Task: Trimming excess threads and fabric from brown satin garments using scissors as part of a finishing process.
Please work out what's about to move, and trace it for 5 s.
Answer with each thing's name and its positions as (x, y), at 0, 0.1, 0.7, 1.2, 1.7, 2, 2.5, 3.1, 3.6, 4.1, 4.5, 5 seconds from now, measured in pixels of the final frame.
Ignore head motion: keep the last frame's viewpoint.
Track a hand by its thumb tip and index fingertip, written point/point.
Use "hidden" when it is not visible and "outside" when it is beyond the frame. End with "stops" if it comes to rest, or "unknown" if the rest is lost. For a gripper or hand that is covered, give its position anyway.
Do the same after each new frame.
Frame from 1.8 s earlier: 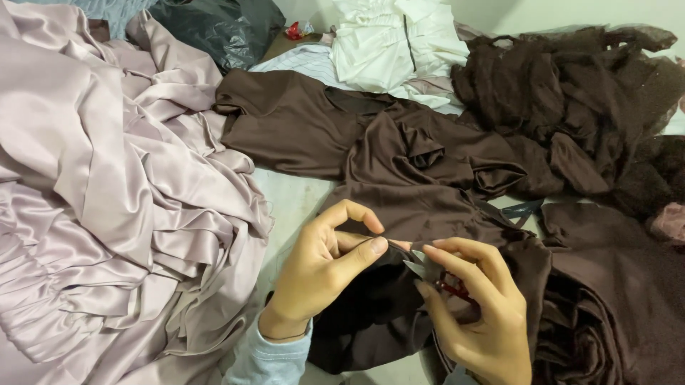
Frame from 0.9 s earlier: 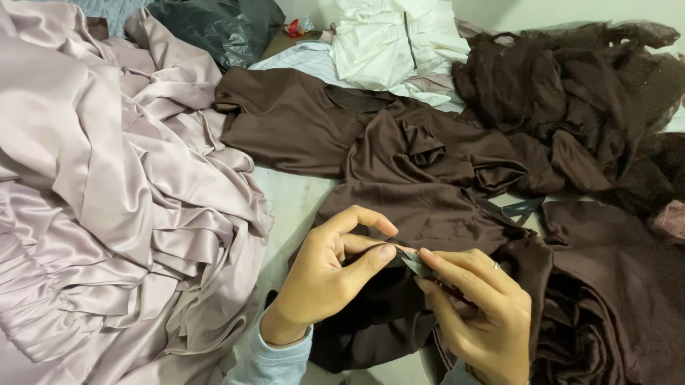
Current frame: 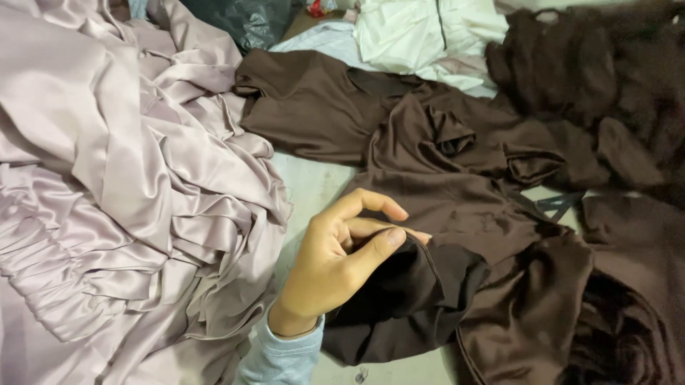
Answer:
red-handled thread snips: hidden hidden hidden (470, 288) (487, 264) (481, 289) (462, 294) (462, 294) (453, 292) (437, 286) (498, 270) (469, 298)
left hand: (400, 232)/(400, 221) (399, 231)/(399, 220) (396, 229)/(395, 216) (405, 241)/(412, 227) (407, 257)/(404, 265) (408, 253)/(408, 241) (406, 259)/(420, 227) (405, 262)/(427, 231) (408, 270)/(435, 240) (408, 270)/(437, 235) (406, 264)/(430, 229) (407, 263)/(431, 226)

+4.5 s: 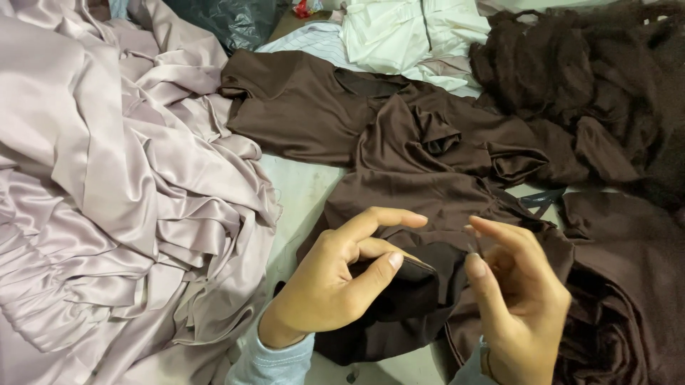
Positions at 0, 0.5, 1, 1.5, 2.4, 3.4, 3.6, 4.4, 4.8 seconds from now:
red-handled thread snips: (487, 261) (460, 289) (450, 283) (454, 283) (538, 264) (433, 266) (449, 258) (445, 262) (443, 265)
left hand: (399, 257)/(421, 223) (400, 256)/(423, 220) (400, 256)/(423, 221) (402, 258)/(427, 226) (359, 218)/(348, 234) (373, 210)/(392, 211) (365, 215)/(345, 243) (368, 207)/(354, 233) (372, 212)/(357, 239)
right hand: (471, 255)/(478, 223) (431, 289)/(447, 261) (427, 278)/(441, 261) (426, 281)/(437, 253) (504, 234)/(505, 232) (399, 250)/(399, 265) (419, 248)/(420, 266) (456, 239)/(455, 192) (419, 255)/(439, 235)

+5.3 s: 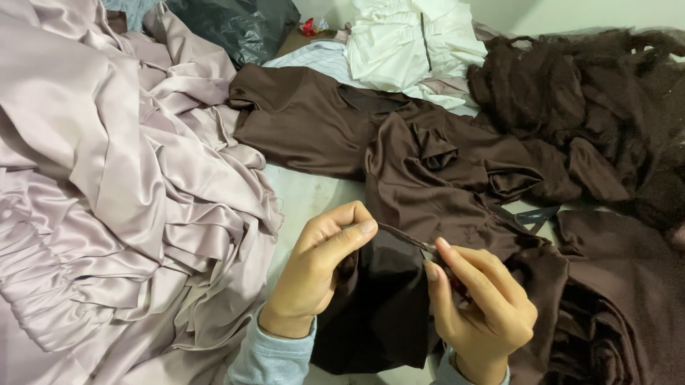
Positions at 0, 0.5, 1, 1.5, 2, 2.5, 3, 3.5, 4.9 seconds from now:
red-handled thread snips: (443, 267) (444, 268) (481, 280) (556, 289) (569, 279) (514, 255) (493, 257) (443, 274) (519, 254)
left hand: (374, 223)/(357, 248) (375, 225)/(359, 249) (401, 258)/(403, 248) (451, 340)/(438, 264) (380, 243)/(386, 237) (360, 233)/(381, 235) (356, 220)/(373, 228) (388, 239)/(401, 238) (369, 229)/(373, 232)
right hand: (431, 258)/(442, 245) (435, 257)/(443, 244) (449, 262)/(450, 260) (521, 268)/(518, 268) (544, 256)/(530, 257) (488, 232)/(480, 229) (468, 236)/(467, 265) (407, 264)/(402, 245) (507, 243)/(500, 253)

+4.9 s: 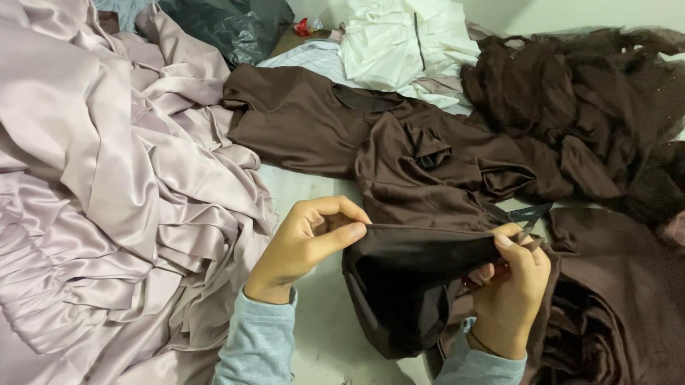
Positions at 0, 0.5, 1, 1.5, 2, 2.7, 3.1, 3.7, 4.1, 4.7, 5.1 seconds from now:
red-handled thread snips: (512, 250) (436, 254) (539, 252) (548, 255) (539, 265) (543, 266) (526, 232) (448, 261) stops
left hand: (364, 227)/(368, 230) (399, 233)/(402, 232) (413, 264)/(412, 265) (407, 250)/(407, 252) (408, 251)/(407, 257) (397, 233)/(408, 242) (404, 239)/(409, 235) (403, 243)/(416, 232) (405, 249)/(420, 240) (398, 255)/(418, 247) (398, 256)/(417, 250)
right hand: (500, 240)/(494, 249) (405, 238)/(403, 243) (519, 219)/(513, 242) (537, 223)/(530, 249) (556, 224)/(542, 256) (558, 226)/(544, 262) (509, 213)/(506, 196) (421, 262)/(432, 237) (418, 261)/(431, 239) (424, 267)/(432, 244) (422, 267)/(428, 250)

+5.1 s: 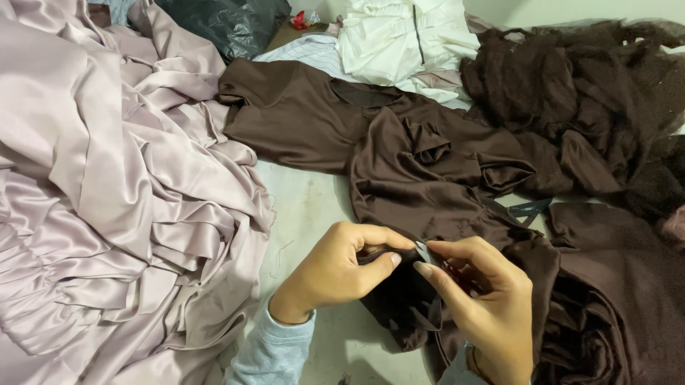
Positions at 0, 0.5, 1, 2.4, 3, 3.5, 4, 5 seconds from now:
red-handled thread snips: (444, 264) (458, 257) (471, 258) (434, 258) (443, 252) (457, 252) stops
left hand: (396, 255)/(415, 249) (398, 255)/(419, 254) (403, 251)/(418, 249) (402, 237)/(410, 242) (400, 238)/(409, 239) (398, 236)/(404, 236) (386, 226)/(393, 225) (390, 235)/(399, 236)
right hand: (420, 266)/(426, 249) (431, 257)/(442, 233) (434, 244)/(436, 249) (414, 252)/(418, 241) (404, 255)/(418, 234) (437, 227)/(438, 236) (448, 233)/(443, 195) (438, 254)/(444, 226)

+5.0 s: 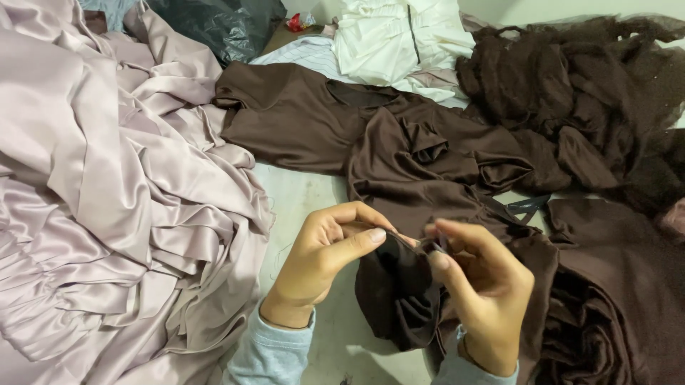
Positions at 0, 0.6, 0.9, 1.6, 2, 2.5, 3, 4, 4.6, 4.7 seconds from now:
red-handled thread snips: (449, 251) (469, 254) (468, 253) (493, 237) (459, 256) (442, 260) (432, 252) (429, 255) (422, 255) (438, 259)
left hand: (385, 234)/(394, 235) (369, 218)/(376, 218) (373, 212)/(385, 225) (375, 220)/(377, 227) (381, 228)/(382, 220) (386, 235)/(390, 229) (385, 232)/(392, 222) (385, 240)/(406, 214) stops
right hand: (433, 252)/(439, 224) (442, 241)/(447, 247) (430, 237)/(441, 246) (481, 225)/(478, 190) (435, 255)/(455, 208) (415, 256)/(431, 234) (415, 249)/(429, 243) (413, 250)/(421, 243) (411, 250)/(414, 241) (408, 254)/(420, 231)

